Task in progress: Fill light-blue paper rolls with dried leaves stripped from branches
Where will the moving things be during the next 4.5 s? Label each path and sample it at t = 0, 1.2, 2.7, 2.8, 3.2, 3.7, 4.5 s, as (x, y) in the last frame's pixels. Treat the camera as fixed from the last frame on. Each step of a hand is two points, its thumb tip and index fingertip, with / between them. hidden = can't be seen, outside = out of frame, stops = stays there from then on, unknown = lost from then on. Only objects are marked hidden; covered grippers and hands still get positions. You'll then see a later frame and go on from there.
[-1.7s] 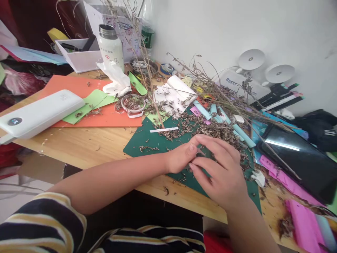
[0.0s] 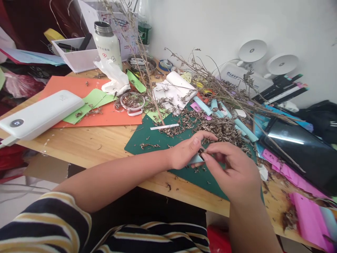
light-blue paper roll: (197, 157) (197, 159) (204, 159) (204, 159) (201, 158) (201, 158) (197, 159)
left hand: (200, 136)/(219, 143) (202, 138)/(221, 147) (217, 145)/(204, 164) (215, 144)/(204, 162) (212, 144)/(204, 161) (211, 144)/(205, 162) (200, 139)/(215, 156)
right hand: (208, 155)/(207, 156) (209, 164)/(213, 169) unknown

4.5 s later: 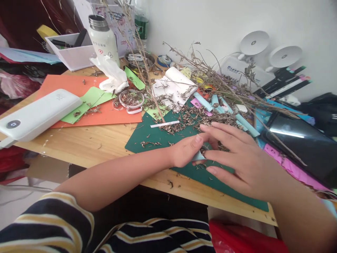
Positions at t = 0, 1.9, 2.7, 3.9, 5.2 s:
left hand: (201, 135)/(216, 152) (204, 135)/(222, 144) (205, 131)/(219, 147) (201, 130)/(205, 157) (209, 134)/(211, 165)
right hand: (213, 163)/(206, 159) (254, 128)/(249, 118) (205, 157)/(200, 156) (206, 148)/(205, 149) unknown

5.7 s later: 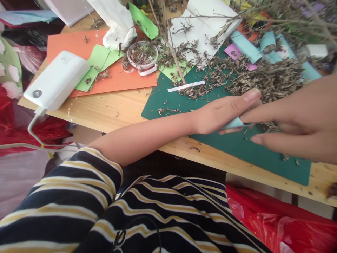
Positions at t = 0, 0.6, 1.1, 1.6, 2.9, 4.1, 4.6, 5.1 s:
light-blue paper roll: (234, 124) (239, 119) (240, 118) (239, 117) (236, 120) (237, 121) (241, 120) (240, 116)
left hand: (260, 82)/(249, 131) (263, 77)/(249, 129) (264, 71)/(250, 126) (256, 71)/(249, 127) (264, 75)/(253, 130) (269, 82)/(247, 130) (273, 84)/(247, 128) (274, 85)/(249, 123)
right hand: (256, 94)/(253, 124) (180, 189)/(174, 190) (184, 186)/(180, 191) (186, 175)/(187, 180) (191, 162)/(189, 152) (188, 157)/(185, 145) (159, 169)/(152, 153) unknown

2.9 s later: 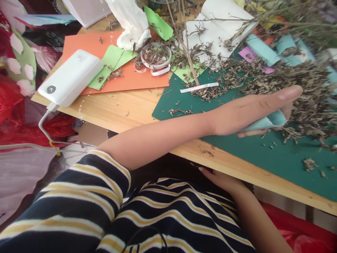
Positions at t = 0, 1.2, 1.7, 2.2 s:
light-blue paper roll: (266, 122) (267, 122) (272, 121) (273, 116)
left hand: (311, 68)/(286, 133) (314, 77)/(280, 133) (321, 79)/(279, 131) (326, 79)/(281, 126)
right hand: (200, 166)/(198, 156) (197, 161)/(194, 148) (167, 172)/(160, 155) unknown

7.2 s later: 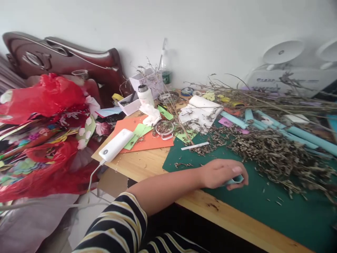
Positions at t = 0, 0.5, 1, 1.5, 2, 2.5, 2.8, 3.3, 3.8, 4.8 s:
light-blue paper roll: (234, 180) (231, 175) (232, 175) (235, 175) (235, 175) (238, 180) (237, 177) (237, 177) (238, 176) (232, 171)
pinch of dried leaves: hidden hidden hidden hidden hidden (206, 148) (203, 144) (217, 144) (218, 149) (238, 161)
left hand: (242, 166)/(243, 181) (244, 165)/(243, 179) (244, 163)/(243, 179) (244, 163)/(243, 180) (243, 164)/(242, 180) (244, 169)/(244, 185) (242, 166)/(243, 183) (243, 166)/(243, 182) (245, 166)/(244, 182) (228, 151)/(234, 180)

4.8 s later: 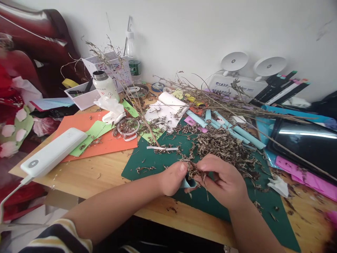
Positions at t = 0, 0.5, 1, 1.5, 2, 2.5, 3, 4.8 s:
pinch of dried leaves: (194, 171) (192, 174) (189, 176) (190, 179) (188, 179) hidden hidden hidden
left hand: (184, 163)/(191, 189) (197, 168)/(195, 181) (184, 163)/(198, 184) (182, 162)/(198, 186) (180, 162)/(198, 185) (177, 161)/(198, 185) (177, 161)/(203, 184) (182, 164)/(199, 186)
right hand: (199, 171)/(198, 172) (201, 181)/(189, 184) (199, 194)/(193, 186) (191, 185)/(187, 172) (199, 186)/(189, 172) (193, 192)/(185, 182) (182, 196)/(194, 192) (266, 174)/(259, 165)

